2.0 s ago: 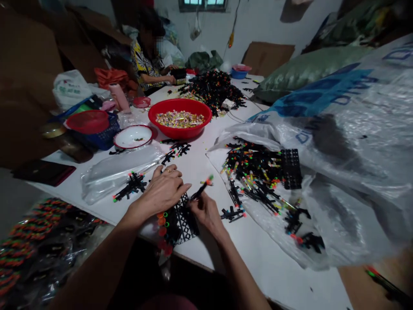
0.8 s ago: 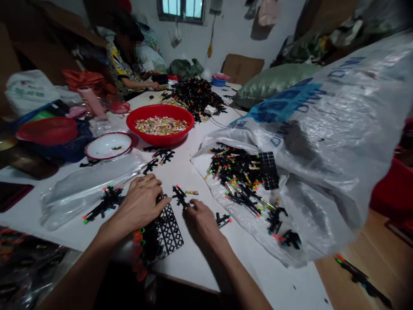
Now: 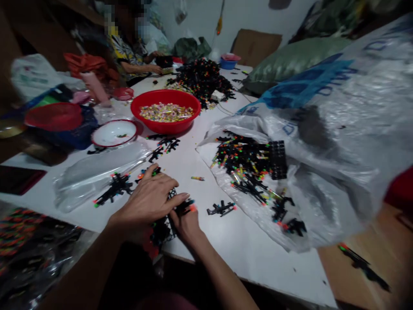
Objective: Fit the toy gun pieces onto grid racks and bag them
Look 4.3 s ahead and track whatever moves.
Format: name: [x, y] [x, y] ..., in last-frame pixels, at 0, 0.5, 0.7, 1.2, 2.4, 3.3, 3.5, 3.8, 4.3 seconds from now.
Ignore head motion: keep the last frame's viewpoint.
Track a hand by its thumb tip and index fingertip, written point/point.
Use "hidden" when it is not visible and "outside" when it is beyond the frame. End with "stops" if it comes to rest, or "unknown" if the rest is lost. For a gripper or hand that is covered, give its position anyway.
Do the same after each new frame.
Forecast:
black grid rack of toy guns: [161, 226] [164, 212] [166, 208] [166, 208] [166, 208] [157, 214] [158, 209] [164, 207] [164, 188]
black toy gun: [221, 208] [225, 209] [229, 216] [229, 209] [286, 194] [185, 209] hidden hidden hidden
small candy tube: [197, 178] [197, 178] [207, 178] hidden [220, 185] hidden hidden hidden hidden
left hand: [187, 195]/[179, 191] [180, 187]/[177, 184] [201, 180]/[199, 176] [223, 183]/[221, 181] [218, 190]/[222, 185] [178, 199]/[176, 200] [178, 198]/[178, 191] [171, 194]/[177, 192] [170, 196]/[175, 188]
right hand: [171, 208]/[172, 204] [218, 218]/[210, 212] [221, 226]/[215, 221] [220, 219]/[219, 208] [227, 183]/[223, 184] [174, 211]/[172, 206] [171, 210]/[168, 205] [198, 181]/[193, 182] [223, 152]/[224, 148]

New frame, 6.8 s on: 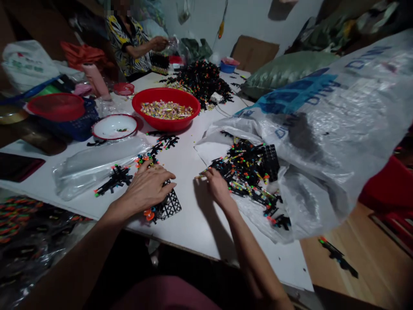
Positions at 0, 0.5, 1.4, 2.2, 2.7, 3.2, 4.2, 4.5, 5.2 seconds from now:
black grid rack of toy guns: [160, 195] [158, 199] [151, 195] [155, 194] [156, 195] [152, 194] [174, 210] [174, 214] [172, 209]
black toy gun: [216, 170] [195, 181] [191, 205] hidden hidden hidden hidden hidden hidden
black toy gun: hidden hidden hidden [209, 172] [187, 180] hidden hidden hidden hidden
black toy gun: hidden hidden hidden hidden [210, 194] [210, 194] [205, 183] [191, 180] hidden
black toy gun: hidden hidden hidden hidden [214, 166] [214, 166] [214, 166] [214, 166] [203, 170]
left hand: [176, 185]/[174, 181] [176, 186]/[173, 184] [181, 196]/[174, 199] [179, 195]/[176, 196] [176, 191]/[176, 193] [182, 200]/[178, 192] [180, 161]/[176, 160] [195, 167]/[185, 162] [183, 172]/[185, 166]
right hand: [204, 182]/[198, 179] [176, 206]/[176, 201] [175, 207]/[177, 207] [193, 189]/[194, 189] [186, 199]/[186, 191] unknown

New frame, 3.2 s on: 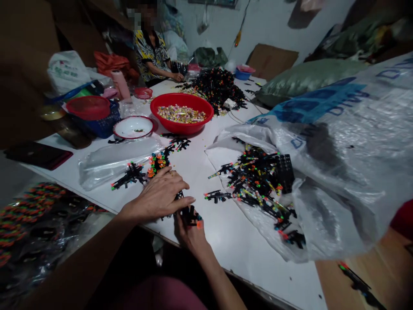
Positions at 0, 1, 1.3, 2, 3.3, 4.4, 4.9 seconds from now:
black grid rack of toy guns: [165, 189] [184, 207] [184, 211] [182, 206] [180, 201] [183, 211] [169, 193]
black toy gun: [218, 196] [216, 185] [202, 180] hidden hidden hidden hidden
black toy gun: [224, 170] [224, 170] [224, 170] [214, 172] hidden hidden hidden
left hand: [194, 198]/[189, 190] [193, 160]/[189, 159] [207, 167]/[198, 161] [195, 171]/[197, 165] [198, 168]/[195, 164] [203, 175]/[196, 177] [200, 177]/[191, 174]

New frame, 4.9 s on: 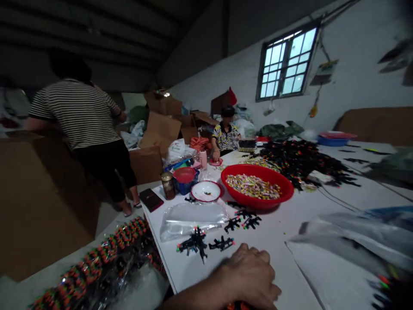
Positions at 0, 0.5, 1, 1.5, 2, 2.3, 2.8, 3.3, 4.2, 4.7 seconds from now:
black grid rack of toy guns: [237, 306] outside outside outside outside outside outside outside outside outside
left hand: [290, 308]/[272, 289] [274, 301]/[274, 295] outside/[279, 303] [283, 301]/[273, 290] [291, 308]/[283, 285] outside outside/[275, 307] outside/[281, 298] outside outside

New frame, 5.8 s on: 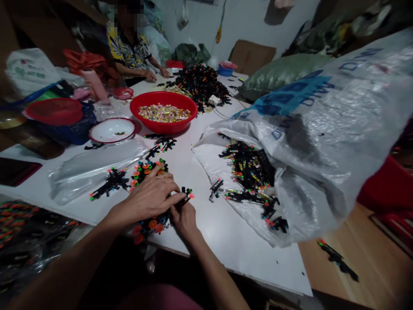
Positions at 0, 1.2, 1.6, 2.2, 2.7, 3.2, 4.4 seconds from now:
black grid rack of toy guns: [152, 201] [152, 200] [150, 197] [145, 194] [150, 190] [148, 182] [134, 193]
black toy gun: hidden [206, 194] [204, 191] [191, 203] hidden hidden hidden
left hand: [185, 197]/[178, 196] [183, 194]/[179, 191] [183, 198]/[172, 203] [184, 198]/[178, 198] [182, 208]/[183, 192] [175, 195]/[177, 192] [162, 187]/[163, 190]
right hand: [173, 204]/[174, 201] [195, 210]/[200, 210] [198, 204]/[200, 207] [173, 204]/[174, 204] [168, 212]/[171, 202] [238, 159]/[241, 158] [186, 176]/[182, 171]

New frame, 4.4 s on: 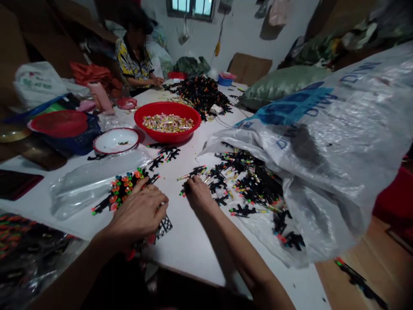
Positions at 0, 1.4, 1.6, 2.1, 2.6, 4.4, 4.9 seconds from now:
black grid rack of toy guns: [139, 211] [135, 212] [137, 210] [135, 210] [137, 210] [174, 205] hidden
black toy gun: [187, 188] [180, 220] [172, 216] hidden hidden hidden hidden
black toy gun: [196, 171] [196, 171] [196, 171] [195, 170] [194, 225] hidden hidden
left hand: [168, 204]/[169, 206] [177, 218]/[174, 204] [178, 223]/[178, 201] [169, 212]/[166, 213] [173, 214]/[166, 215] [123, 175]/[120, 173] [106, 149]/[103, 150]
right hand: [190, 189]/[186, 183] [171, 225]/[166, 220] [168, 229]/[163, 220] [178, 175]/[181, 175] [170, 224]/[171, 223] [196, 202]/[194, 198] unknown

